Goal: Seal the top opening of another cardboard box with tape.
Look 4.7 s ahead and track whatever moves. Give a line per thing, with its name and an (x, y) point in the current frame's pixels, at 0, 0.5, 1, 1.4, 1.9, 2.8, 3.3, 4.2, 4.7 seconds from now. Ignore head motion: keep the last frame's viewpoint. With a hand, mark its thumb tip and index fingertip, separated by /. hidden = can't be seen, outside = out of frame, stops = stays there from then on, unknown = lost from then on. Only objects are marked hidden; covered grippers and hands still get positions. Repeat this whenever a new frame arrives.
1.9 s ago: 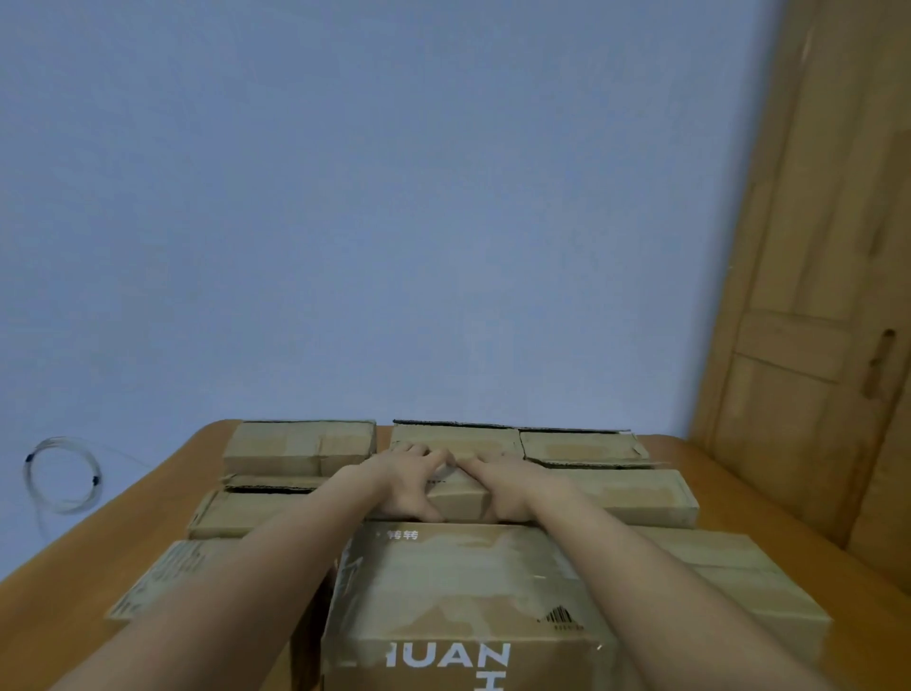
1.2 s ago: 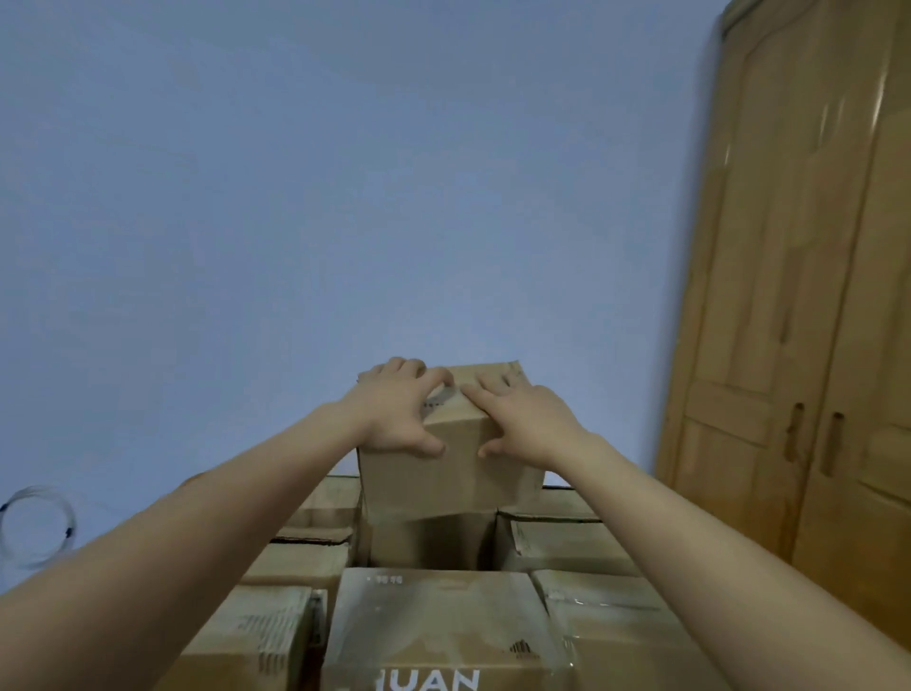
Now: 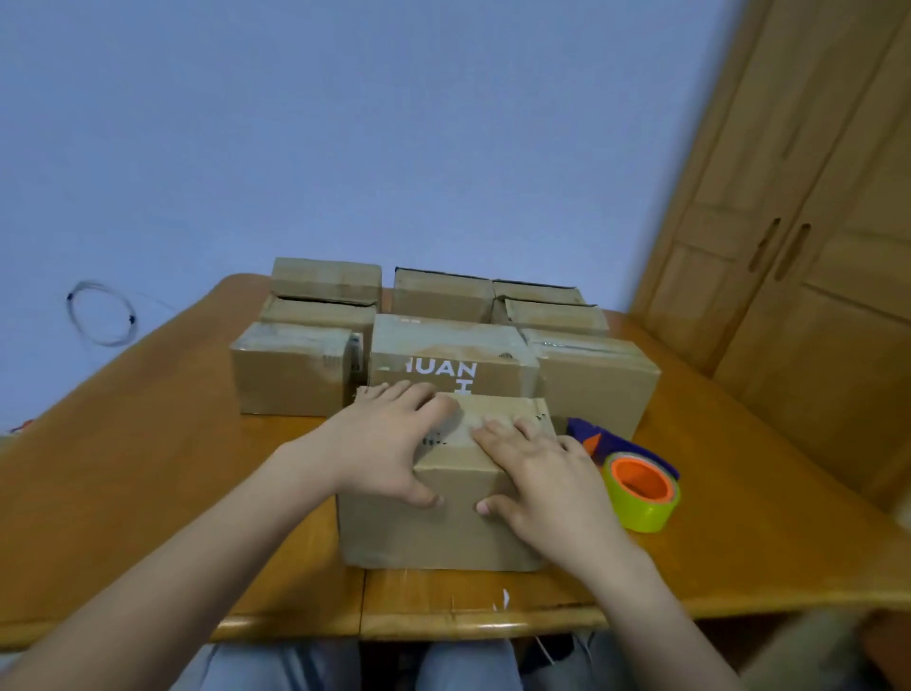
plain brown cardboard box: (447, 484) (459, 477) (459, 466) stops
blue and orange tape dispenser: (626, 473) (626, 473) (619, 472) (621, 478) (609, 372) (551, 340) (531, 329) (547, 364) (625, 386)
left hand: (452, 500)/(461, 396) (473, 483)/(482, 392) (486, 480)/(486, 391) (489, 495)/(486, 393) (484, 405)/(490, 404) (478, 329)/(508, 354) (468, 339)/(474, 354) (461, 363)/(453, 373) (344, 375)/(308, 391)
right hand: (472, 497)/(464, 412) (470, 499)/(472, 433) (631, 473)/(621, 416) (623, 472)/(624, 445) (645, 380)/(622, 336) (603, 347)/(571, 297) (588, 329)/(548, 292) (586, 342)/(536, 307) (653, 397)/(618, 336)

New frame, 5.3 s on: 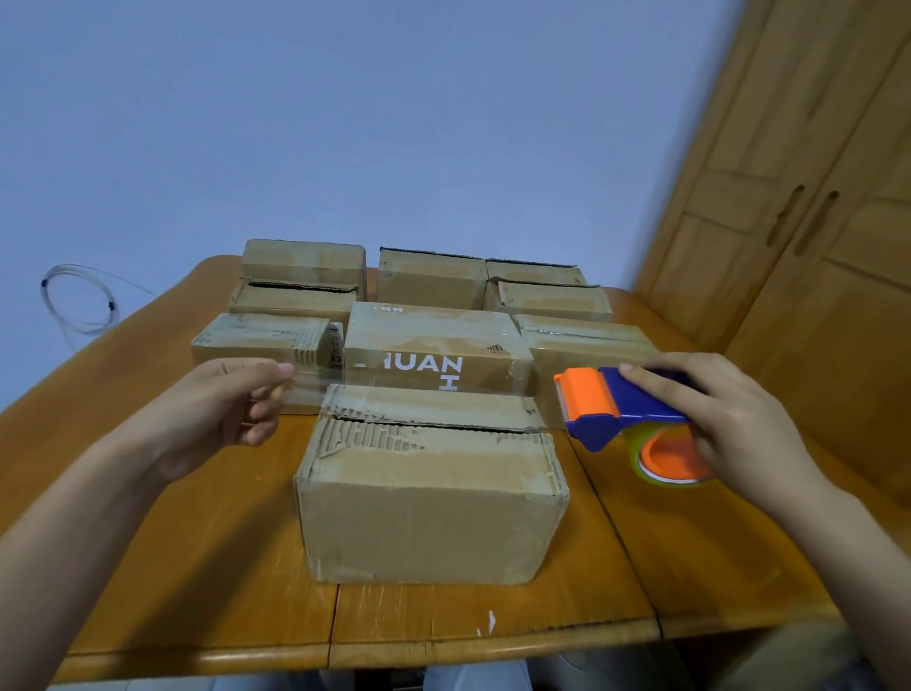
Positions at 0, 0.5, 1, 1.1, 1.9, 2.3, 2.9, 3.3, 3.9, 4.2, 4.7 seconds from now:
plain brown cardboard box: (430, 489) (430, 489) (430, 489) (430, 485) (399, 494) (333, 524) (325, 499) stops
blue and orange tape dispenser: (636, 419) (613, 450) (608, 460) (608, 462) (582, 479) (537, 489) (527, 510) (530, 535) (526, 515) (529, 490) (520, 479)
left hand: (297, 383)/(267, 407) (293, 402)/(263, 431) (308, 430)/(303, 478) (319, 428)/(344, 453) (292, 412)/(317, 437) (285, 361)/(303, 330) (455, 424)/(465, 388) (454, 422)/(466, 390) (468, 450)/(472, 392) (461, 446)/(471, 399) (460, 444)/(469, 391)
right hand: (669, 426)/(630, 359) (645, 457)/(607, 394) (647, 470)/(605, 404) (650, 470)/(606, 408) (619, 505)/(583, 427) (573, 522)/(542, 434) (556, 551)/(521, 449) (571, 605)/(522, 487) (534, 484)/(475, 438) (512, 459)/(453, 425) (518, 485)/(475, 473)

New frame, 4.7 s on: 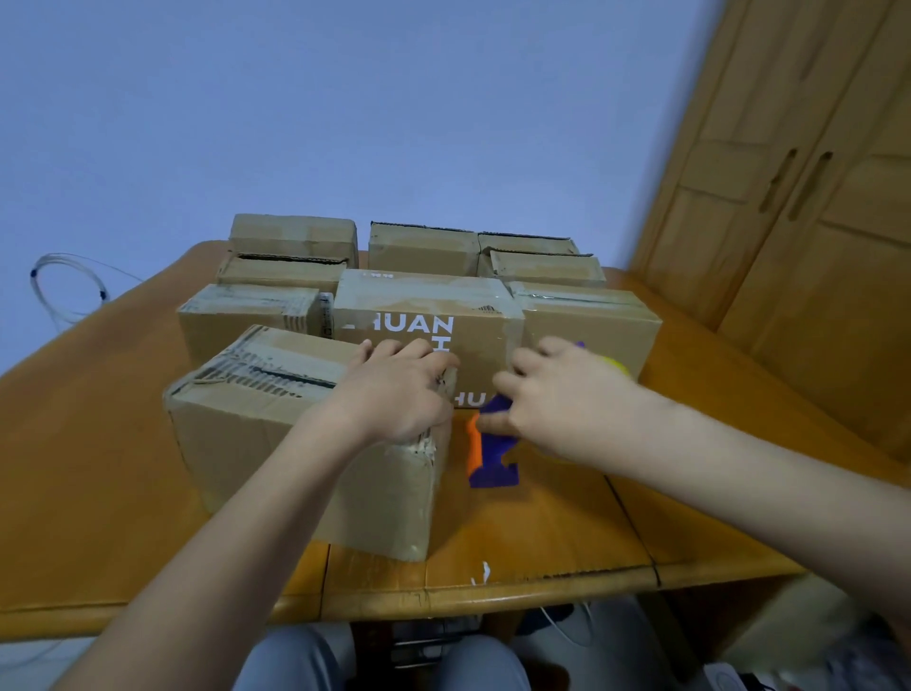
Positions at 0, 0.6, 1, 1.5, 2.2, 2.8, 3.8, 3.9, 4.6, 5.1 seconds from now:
plain brown cardboard box: (307, 442) (314, 446) (318, 449) (322, 447) (340, 474) (416, 508) (419, 443) stops
blue and orange tape dispenser: (512, 427) (562, 430) (577, 415) (596, 401) (573, 377) (599, 388) (544, 357) (540, 350) (541, 303) (612, 305)
left hand: (450, 394)/(459, 346) (451, 349)/(475, 332) (457, 435)/(449, 451) (451, 395)/(488, 372) (422, 369)/(354, 360) (436, 371)/(385, 427) (482, 310)/(481, 349) (469, 319)/(471, 350) (446, 279)/(442, 301) (359, 242)/(325, 276)
right hand: (510, 434)/(467, 424) (579, 392)/(515, 347) (599, 389)/(548, 328) (638, 390)/(575, 318) (609, 381)/(575, 290) (632, 404)/(613, 313) (604, 371)/(551, 288) (593, 354)/(544, 287) (577, 304)/(524, 228) (660, 309)/(593, 238)

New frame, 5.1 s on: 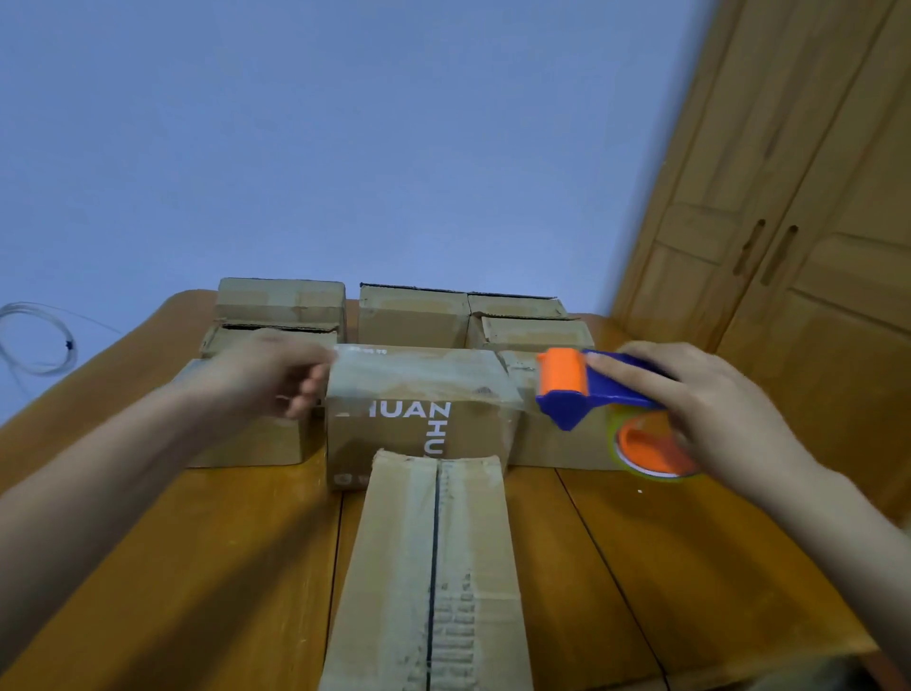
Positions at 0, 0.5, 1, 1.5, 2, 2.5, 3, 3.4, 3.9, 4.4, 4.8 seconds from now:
plain brown cardboard box: (431, 584) (431, 584) (431, 584) (431, 584) (431, 584) (431, 557) (420, 562) (317, 588) (301, 631) (307, 625) (322, 616)
blue and orange tape dispenser: (615, 407) (633, 447) (630, 455) (613, 486) (554, 527) (553, 531) (549, 529) (510, 544) (479, 552) (482, 554) (504, 564)
left hand: (361, 349)/(325, 386) (342, 429)/(316, 465) (334, 429)/(312, 470) (338, 460)/(320, 501) (370, 480)/(379, 513) (380, 485)/(383, 520) (356, 456)/(369, 490) (404, 461)/(374, 409) (458, 483)/(404, 390) (448, 482)/(391, 378) (441, 477)/(397, 372)
right hand: (660, 408)/(596, 346) (660, 457)/(612, 390) (656, 472)/(607, 401) (633, 515)/(590, 434) (563, 593)/(540, 473) (575, 616)/(539, 476) (569, 610)/(539, 472) (530, 608)/(511, 494) (497, 622)/(489, 505) (518, 620)/(471, 508) (545, 653)/(489, 521)

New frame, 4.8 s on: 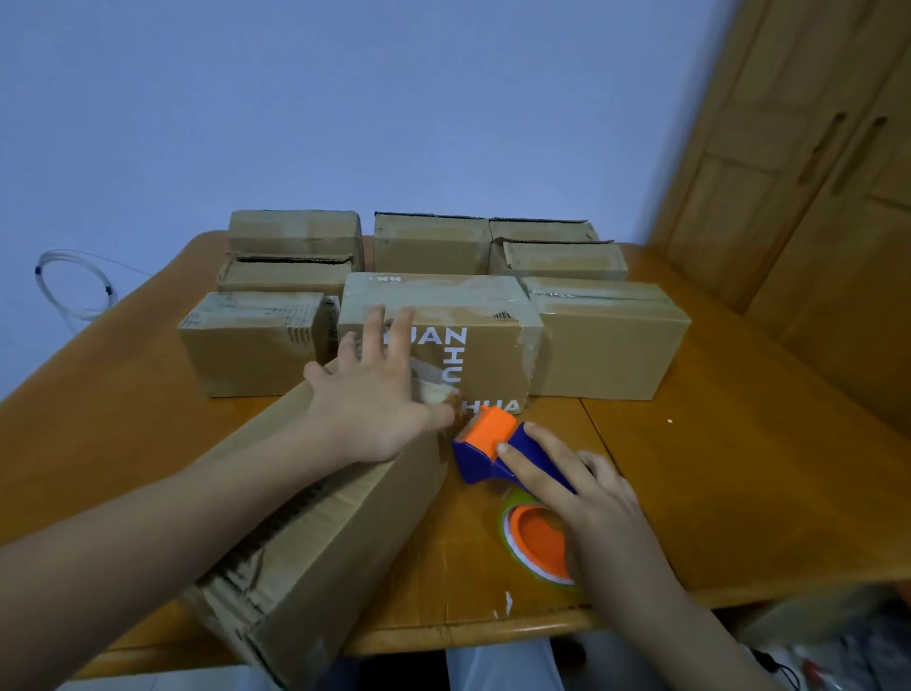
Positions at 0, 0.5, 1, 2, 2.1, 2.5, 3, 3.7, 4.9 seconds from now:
plain brown cardboard box: (322, 520) (330, 530) (330, 511) (305, 525) (278, 526) (224, 519) (217, 479) (202, 449) (203, 442)
blue and orange tape dispenser: (521, 484) (522, 495) (515, 467) (543, 467) (547, 473) (535, 468) (504, 451) stops
left hand: (455, 400)/(408, 295) (457, 405)/(406, 301) (458, 413)/(424, 303) (450, 428)/(433, 302) (428, 448)/(445, 312) (406, 486)/(424, 333) (406, 493)/(394, 336) (410, 504)/(398, 331) (410, 503)/(390, 327)
right hand: (561, 567)/(506, 444) (566, 578)/(504, 475) (511, 446)/(446, 412) (562, 437)/(485, 394) (572, 447)/(494, 401) (545, 458)/(513, 410) (478, 427)/(462, 360) (407, 488)/(393, 410) (391, 399)/(393, 357)

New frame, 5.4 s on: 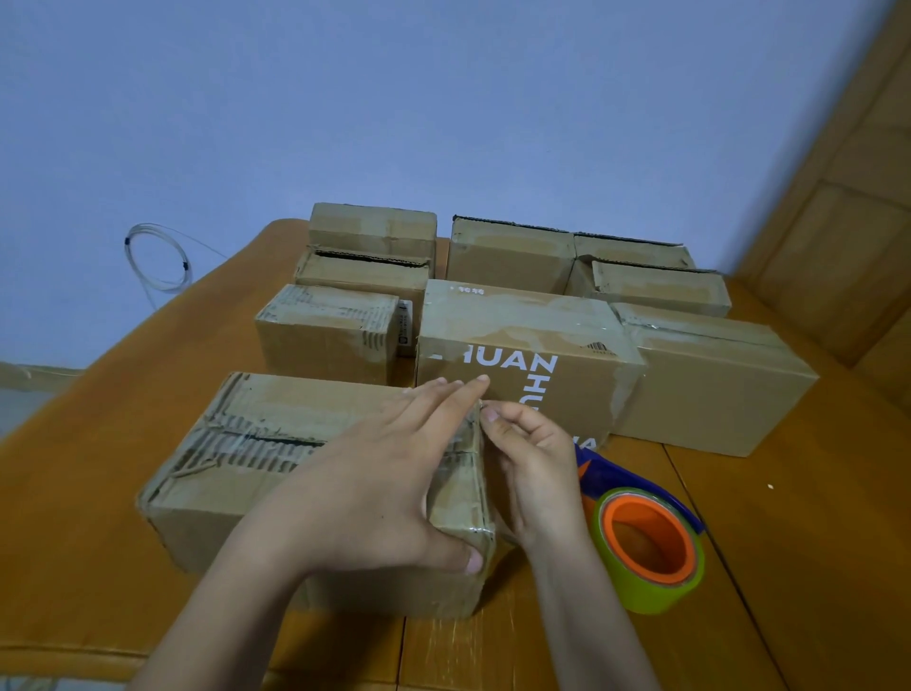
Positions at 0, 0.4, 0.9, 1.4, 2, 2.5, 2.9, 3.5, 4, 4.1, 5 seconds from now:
left hand: (500, 568)/(498, 361) (494, 569)/(504, 358) (494, 567)/(500, 357) (495, 570)/(501, 361) (495, 563)/(495, 358) (490, 561)/(491, 358) (490, 561)/(493, 360) (490, 552)/(496, 360) (513, 552)/(523, 377) (519, 552)/(528, 380) (495, 552)/(512, 381)
right hand: (473, 417)/(468, 408) (485, 416)/(482, 401) (504, 458)/(476, 418) (504, 466)/(473, 421) (506, 471)/(468, 430) (490, 544)/(479, 503) (489, 530)/(486, 537) (467, 533)/(476, 449) (491, 575)/(492, 544) (482, 567)/(487, 546) (471, 561)/(485, 550)

